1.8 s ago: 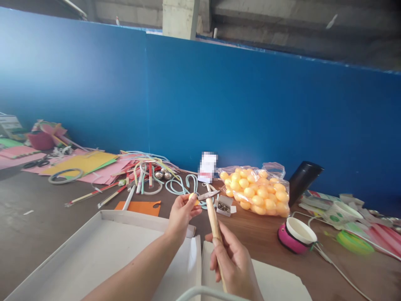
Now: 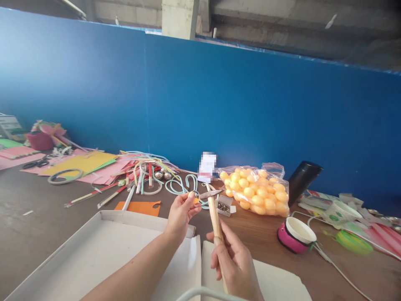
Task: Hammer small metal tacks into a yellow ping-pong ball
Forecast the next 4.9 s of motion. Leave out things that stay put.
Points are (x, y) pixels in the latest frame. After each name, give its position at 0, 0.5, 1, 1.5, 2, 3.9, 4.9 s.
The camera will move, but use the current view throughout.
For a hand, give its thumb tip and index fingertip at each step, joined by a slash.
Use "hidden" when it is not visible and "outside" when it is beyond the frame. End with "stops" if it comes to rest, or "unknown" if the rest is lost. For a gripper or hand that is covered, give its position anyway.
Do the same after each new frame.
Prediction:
small wooden-handled hammer: (217, 228) (222, 227) (216, 228) (216, 229) (214, 229) (211, 250) (222, 267)
yellow ping-pong ball studded with tacks: (194, 197) (195, 197) (194, 198) (194, 198) (193, 198) (194, 197) (218, 223)
left hand: (194, 194)/(194, 196) (193, 193)/(193, 197) (194, 193)/(193, 196) (194, 194)/(194, 196) (193, 193)/(193, 197) (194, 193)/(193, 197) (216, 217)/(218, 214)
right hand: (217, 235)/(217, 219) (223, 234)/(222, 216) (218, 236)/(217, 219) (217, 235)/(217, 219) (216, 236)/(216, 219) (214, 245)/(209, 235) (222, 224)/(216, 217)

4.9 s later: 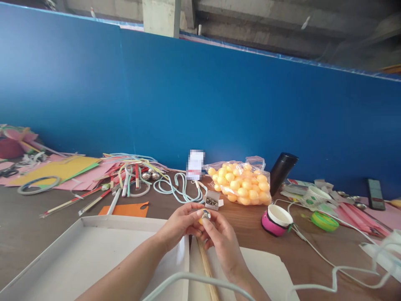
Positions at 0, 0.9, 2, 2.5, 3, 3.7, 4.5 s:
yellow ping-pong ball studded with tacks: (204, 217) (227, 210) (212, 212) (207, 212) stops
left hand: (202, 211)/(205, 209) (214, 203)/(216, 204) (207, 208)/(203, 211) (201, 211)/(200, 213) (200, 211)/(200, 214) (201, 213)/(200, 217) (201, 213)/(199, 218)
right hand: (207, 217)/(203, 211) (231, 208)/(227, 207) (216, 212)/(215, 203) (209, 215)/(209, 202) (208, 217)/(208, 204) (206, 219)/(210, 202) (207, 219)/(212, 203)

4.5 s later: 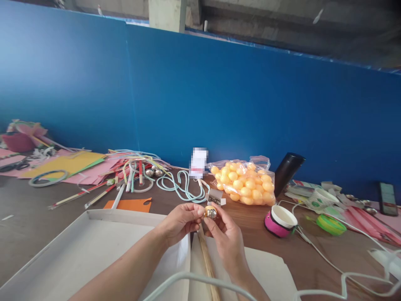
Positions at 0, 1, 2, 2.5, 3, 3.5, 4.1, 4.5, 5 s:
small wooden-handled hammer: (206, 255) (206, 255) (206, 255) (206, 255) (206, 255) (206, 255) (206, 255) (206, 255) (208, 239)
yellow ping-pong ball studded with tacks: (210, 212) (210, 213) (211, 213) (211, 213) (211, 214) (210, 212) (210, 212) (206, 212) (193, 197)
left hand: (203, 211)/(202, 216) (203, 211)/(202, 215) (205, 211)/(204, 216) (206, 212)/(204, 217) (206, 212)/(203, 216) (205, 210)/(202, 214) (204, 207)/(206, 213) (201, 206)/(208, 210) (188, 195)/(192, 194)
right hand: (209, 217)/(214, 201) (209, 218)/(214, 201) (210, 219)/(214, 202) (210, 220)/(214, 202) (211, 220)/(212, 205) (210, 218)/(213, 201) (211, 216)/(213, 201) (212, 217)/(213, 202) (208, 235)/(204, 226)

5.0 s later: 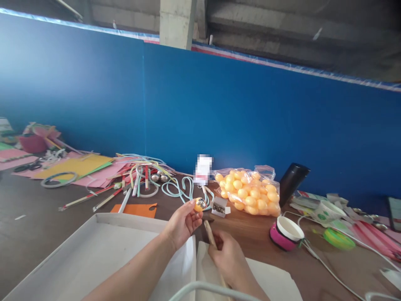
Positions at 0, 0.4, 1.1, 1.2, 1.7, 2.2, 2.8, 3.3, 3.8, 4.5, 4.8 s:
small wooden-handled hammer: (214, 249) (225, 231) (218, 233) (217, 234) (217, 234) (226, 231) (218, 234) (218, 234) (219, 234) (218, 234) (222, 233)
right hand: (213, 244)/(209, 235) (221, 227)/(218, 216) (218, 233)/(216, 214) (218, 233)/(216, 214) (218, 231)/(217, 213) (226, 229)/(224, 212) (219, 234)/(217, 215) (218, 233)/(217, 215) (219, 231)/(218, 214) (219, 232)/(217, 214) (222, 231)/(221, 214)

